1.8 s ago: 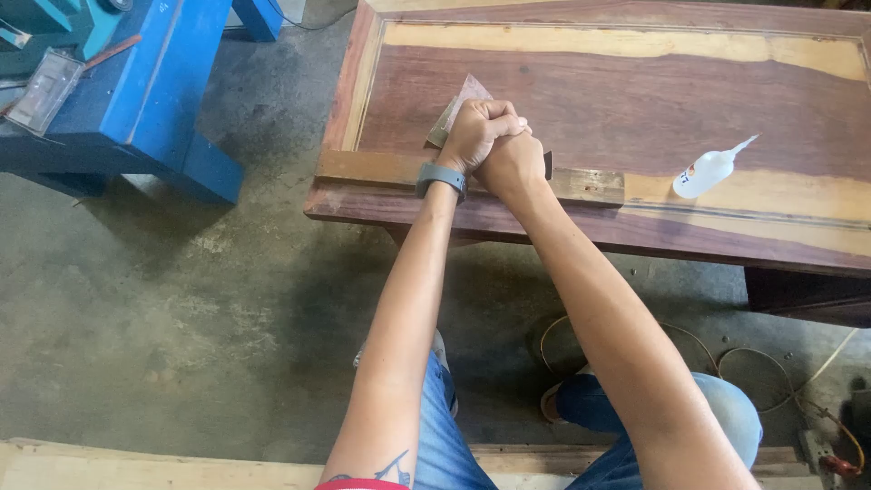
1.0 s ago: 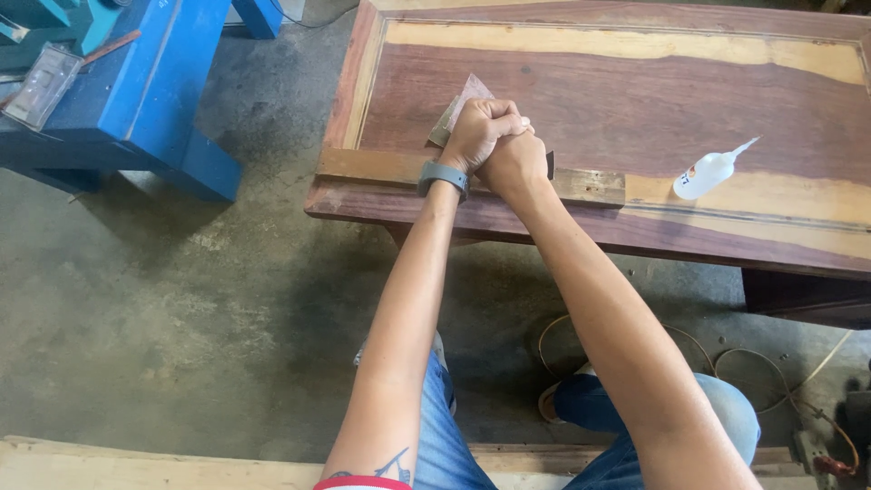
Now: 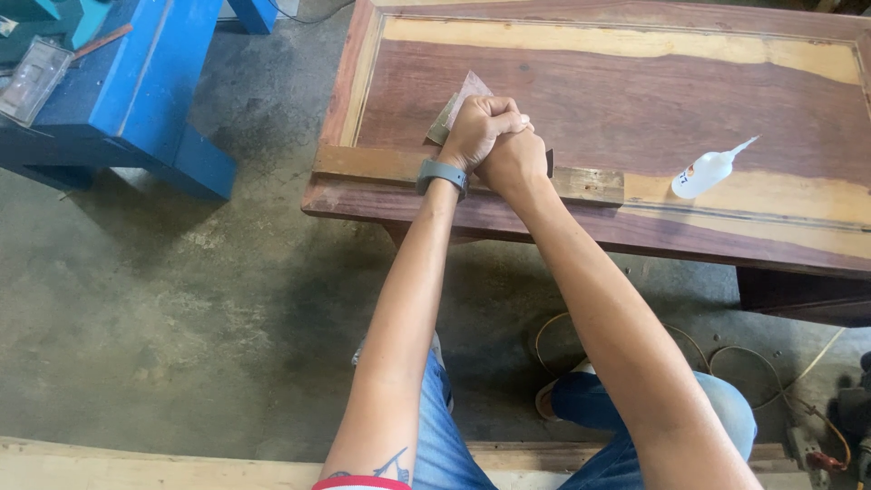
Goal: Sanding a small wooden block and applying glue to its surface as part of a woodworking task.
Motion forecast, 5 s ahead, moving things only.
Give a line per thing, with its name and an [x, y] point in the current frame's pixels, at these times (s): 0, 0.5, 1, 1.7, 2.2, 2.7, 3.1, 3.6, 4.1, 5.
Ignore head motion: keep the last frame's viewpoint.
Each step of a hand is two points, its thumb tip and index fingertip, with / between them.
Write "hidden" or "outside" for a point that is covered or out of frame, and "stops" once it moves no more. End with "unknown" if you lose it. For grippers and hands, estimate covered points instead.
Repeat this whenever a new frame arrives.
left hand: [524, 123]/[519, 133] [523, 124]/[520, 133] [523, 124]/[519, 134] [524, 124]/[518, 134] [523, 123]/[518, 134] [527, 123]/[524, 131] [473, 136]/[476, 115] [464, 157]/[464, 146] [481, 176]/[495, 156] [486, 107]/[503, 78]

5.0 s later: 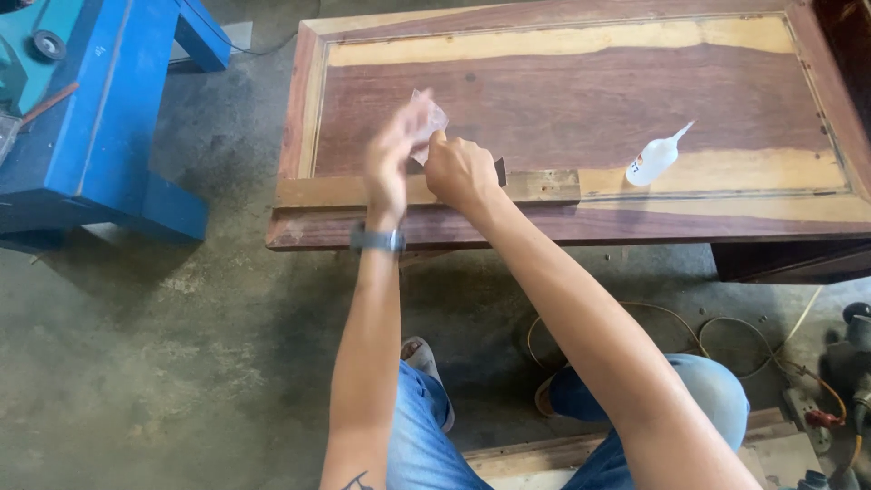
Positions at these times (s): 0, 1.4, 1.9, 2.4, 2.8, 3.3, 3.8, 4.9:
left hand: [421, 128]/[436, 97] [461, 143]/[458, 151] [461, 143]/[457, 152] [463, 138]/[455, 154] stops
right hand: [441, 157]/[442, 152] [422, 165]/[435, 169] [417, 162]/[434, 166] [419, 158]/[437, 160] stops

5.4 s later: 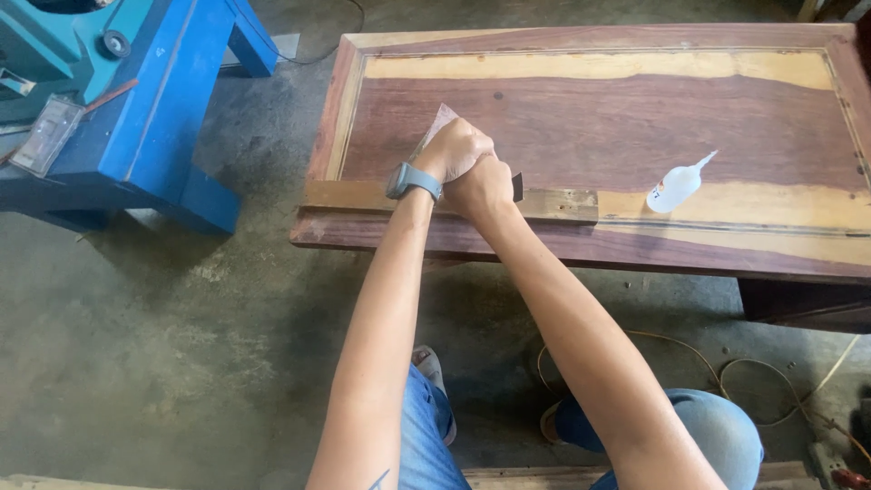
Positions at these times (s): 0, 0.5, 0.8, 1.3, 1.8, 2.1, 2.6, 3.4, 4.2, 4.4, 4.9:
small wooden block faced with dark sandpaper: [517, 186] [503, 192] [502, 190] [500, 190] [500, 188] [500, 188] [502, 189] [499, 187] [505, 187] stops
right hand: [444, 173]/[455, 175] [468, 172]/[478, 175] [468, 171]/[479, 174] [469, 167]/[480, 169] [470, 165]/[481, 168] [471, 163]/[483, 166] [471, 165]/[482, 167] [474, 159]/[486, 162] [458, 165]/[468, 166] [455, 170]/[463, 170] [453, 171]/[461, 171]

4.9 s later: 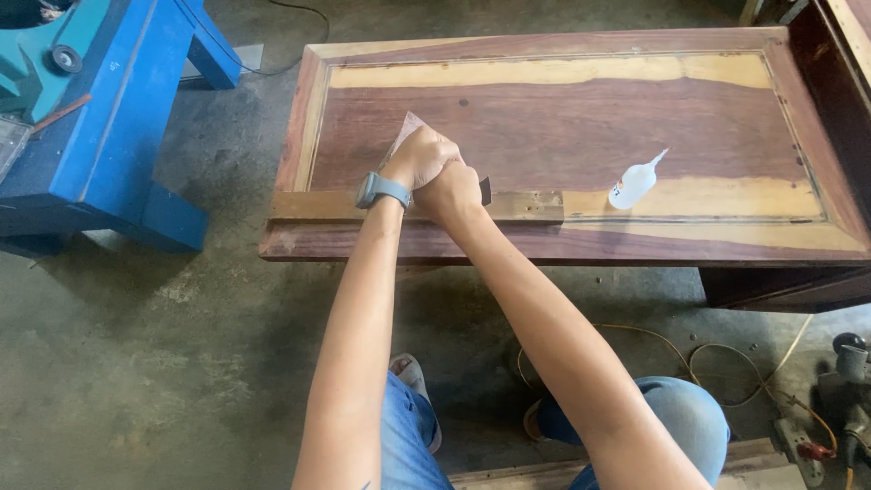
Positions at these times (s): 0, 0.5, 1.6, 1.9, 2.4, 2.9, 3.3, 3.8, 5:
small wooden block faced with dark sandpaper: [485, 191] [487, 191] [495, 192] [495, 193] [448, 204] [457, 183] [442, 200] [443, 199] [423, 205]
left hand: [468, 160]/[457, 174] [466, 157]/[451, 172] [408, 181]/[415, 161] [416, 195]/[423, 173] [422, 193]/[426, 185] [422, 179]/[440, 165] [414, 180]/[438, 166] [412, 175]/[420, 170] [406, 185]/[404, 181]
right hand: [430, 180]/[438, 179] [431, 180]/[439, 180] [435, 181]/[443, 178] [438, 182]/[447, 178] [447, 176]/[461, 172] [471, 164]/[462, 167] [461, 196]/[451, 204] [455, 208]/[450, 200] [412, 213]/[418, 211]

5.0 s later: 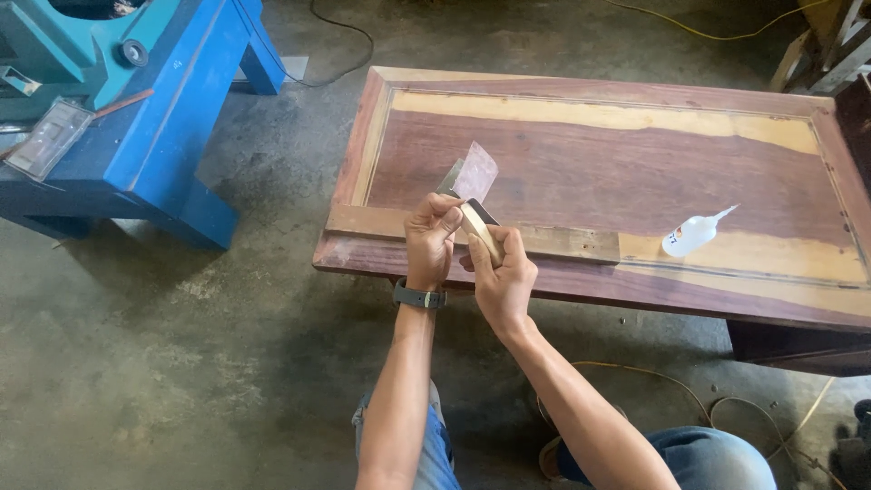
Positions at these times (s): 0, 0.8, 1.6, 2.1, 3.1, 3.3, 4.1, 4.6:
small wooden block faced with dark sandpaper: [480, 230] [477, 234] [488, 235] [493, 244] [473, 237] [474, 237] [479, 244] [495, 238]
left hand: [463, 208]/[462, 205] [465, 207]/[464, 209] [473, 214]/[484, 208] [480, 228]/[486, 220] [467, 239]/[468, 241] [470, 232]/[473, 235] [485, 241]/[480, 240] [505, 248]/[501, 248]
right hand: [472, 237]/[478, 235] [482, 243]/[478, 247] [487, 252]/[486, 255] [492, 263]/[493, 265] [474, 261]/[472, 254] [472, 265]/[472, 251] [487, 274]/[480, 278] [498, 263]/[489, 275]

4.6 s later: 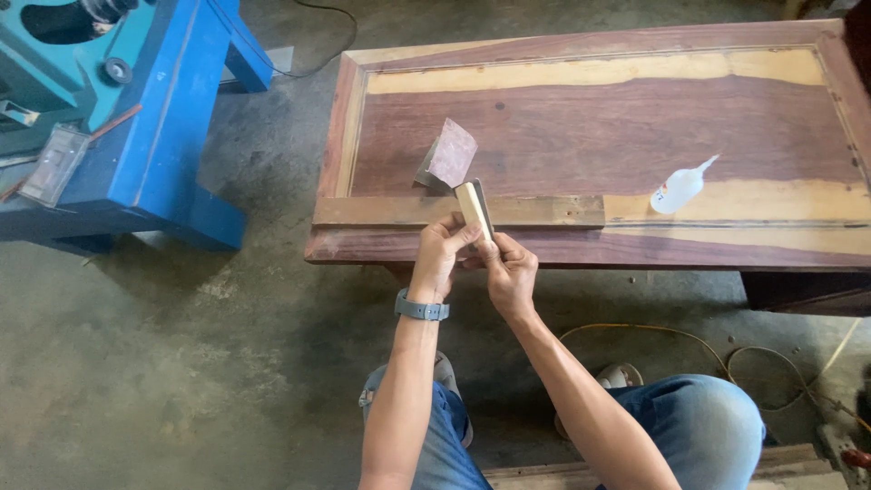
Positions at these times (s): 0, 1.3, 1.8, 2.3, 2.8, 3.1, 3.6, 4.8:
small wooden block faced with dark sandpaper: [474, 212] [459, 212] [471, 220] [461, 221] [458, 223] [449, 216] stops
white plastic glue bottle: [678, 189] [680, 190] [601, 202] [545, 226] [530, 225] [529, 222] [513, 217] [578, 205]
left hand: [484, 220]/[481, 221] [460, 217]/[462, 214] [471, 226]/[466, 220] [461, 224]/[456, 228] [462, 224]/[457, 230] [447, 220]/[446, 223] [448, 221]/[444, 233] [442, 213]/[431, 216]
right hand: [479, 237]/[471, 249] [642, 205]/[705, 172] [576, 229]/[614, 200] [535, 231]/[542, 219] [522, 228]/[528, 221] [522, 226]/[528, 219] [504, 220]/[513, 217] [580, 203]/[579, 203]

